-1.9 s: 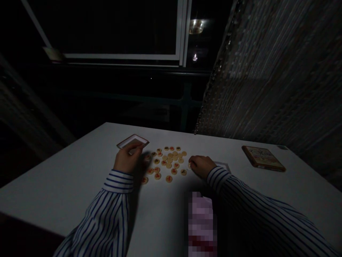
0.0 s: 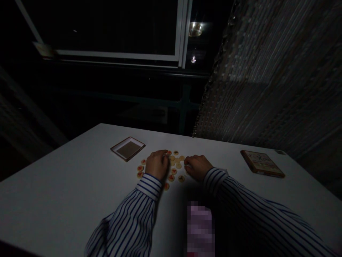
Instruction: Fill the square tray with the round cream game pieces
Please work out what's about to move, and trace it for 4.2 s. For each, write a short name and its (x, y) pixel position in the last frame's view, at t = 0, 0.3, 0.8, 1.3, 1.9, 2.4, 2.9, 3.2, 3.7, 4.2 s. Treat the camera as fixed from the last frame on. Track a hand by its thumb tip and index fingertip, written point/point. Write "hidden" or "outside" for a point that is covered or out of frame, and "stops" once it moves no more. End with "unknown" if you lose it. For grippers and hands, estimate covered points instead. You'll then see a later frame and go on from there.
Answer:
left hand: (167, 155)/(168, 151) (170, 160)/(171, 156) (170, 161)/(172, 157) (177, 164)/(178, 157) (181, 164)/(180, 157) (181, 166)/(180, 159) (170, 159)/(170, 153) (169, 158)/(168, 153) (169, 158)/(168, 154) (170, 161)/(171, 157)
right hand: (187, 166)/(186, 164) (180, 168)/(181, 164) (180, 167)/(180, 164) (183, 161)/(181, 161) (182, 158)/(180, 161) (183, 161)/(180, 160) (184, 165)/(180, 164) (183, 166)/(181, 165) (183, 167)/(182, 166) (184, 160)/(182, 156)

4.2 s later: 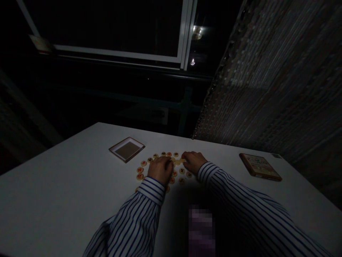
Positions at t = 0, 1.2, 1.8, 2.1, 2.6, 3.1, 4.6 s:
round cream game piece: (183, 159) (184, 158) (185, 163) (188, 165) (192, 170) (199, 175) (215, 186)
left hand: (171, 163)/(172, 159) (174, 164)/(175, 160) (180, 165)/(179, 160) (184, 167)/(184, 162) (193, 170)/(191, 167) (201, 176)/(197, 170) (213, 182)/(213, 181)
right hand: (185, 163)/(183, 158) (185, 159)/(184, 159) (187, 160)/(185, 162) (190, 162)/(187, 164) (193, 166)/(190, 168) (211, 171)/(205, 170) (218, 189)/(214, 183)

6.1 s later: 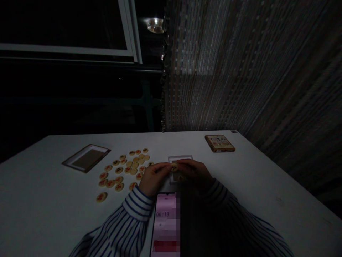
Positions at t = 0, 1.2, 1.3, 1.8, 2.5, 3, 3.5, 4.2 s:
left hand: (172, 167)/(173, 165) (175, 170)/(173, 168) (174, 170)/(173, 169) (173, 168)/(173, 168) (172, 167)/(174, 168) (169, 165)/(170, 164) (167, 170)/(168, 167) (166, 172)/(170, 169)
right hand: (179, 169)/(176, 163) (177, 171)/(174, 169) (178, 171)/(174, 168) (178, 171)/(175, 167) (176, 174)/(174, 165) (177, 172)/(175, 163) (179, 168)/(178, 160) (176, 173)/(174, 170)

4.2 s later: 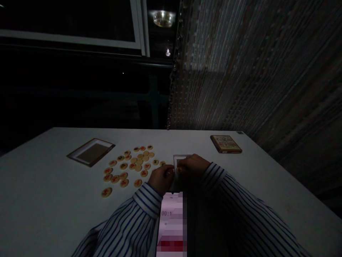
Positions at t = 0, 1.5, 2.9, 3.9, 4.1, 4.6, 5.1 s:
round cream game piece: (180, 170) hidden hidden hidden hidden (180, 179) (180, 179)
left hand: (172, 171)/(175, 168) (173, 172)/(175, 169) (173, 172)/(175, 169) (170, 168)/(172, 166) (170, 167)/(170, 164) (161, 160)/(161, 158) (135, 147)/(136, 146)
right hand: (182, 172)/(179, 169) (181, 176)/(181, 175) (182, 177)/(180, 177) (188, 165)/(186, 166) (187, 160)/(186, 161) (189, 150)/(187, 151) (187, 153)/(184, 151)

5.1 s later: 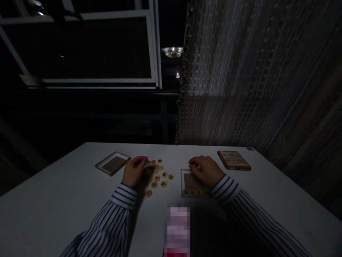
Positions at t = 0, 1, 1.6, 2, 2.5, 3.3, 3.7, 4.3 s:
round cream game piece: (161, 168) (160, 167) (158, 164) (156, 164) (155, 166) (151, 165) (160, 160) (163, 165)
left hand: (148, 159)/(148, 159) (149, 168)/(151, 164) (150, 169)/(152, 166) (152, 168)/(154, 164) (153, 166)/(155, 165) (148, 164)/(150, 163) (130, 161)/(132, 161) (124, 166)/(126, 167)
right hand: (191, 166)/(189, 164) (161, 169)/(160, 167) (159, 165)/(159, 165) (157, 162)/(158, 164) (155, 162)/(156, 165) (153, 167)/(151, 163) (161, 163)/(161, 160) (163, 167)/(166, 166)

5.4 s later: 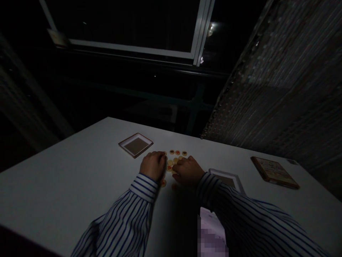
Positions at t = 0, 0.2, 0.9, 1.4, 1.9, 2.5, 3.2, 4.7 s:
round cream game piece: hidden hidden (176, 163) (177, 162) (176, 167) (173, 175) stops
left hand: (164, 156)/(166, 155) (165, 156)/(166, 155) (167, 158)/(169, 154) (178, 167)/(176, 159) (177, 170)/(177, 165) (174, 178)/(174, 173) (173, 166)/(174, 159) (144, 132)/(145, 130)
right hand: (174, 175)/(176, 171) (174, 176)/(176, 172) (178, 164)/(175, 164) (180, 159)/(178, 162) (180, 160)/(179, 163) (188, 158)/(185, 160) (192, 156)/(188, 155) (186, 156)/(181, 154)

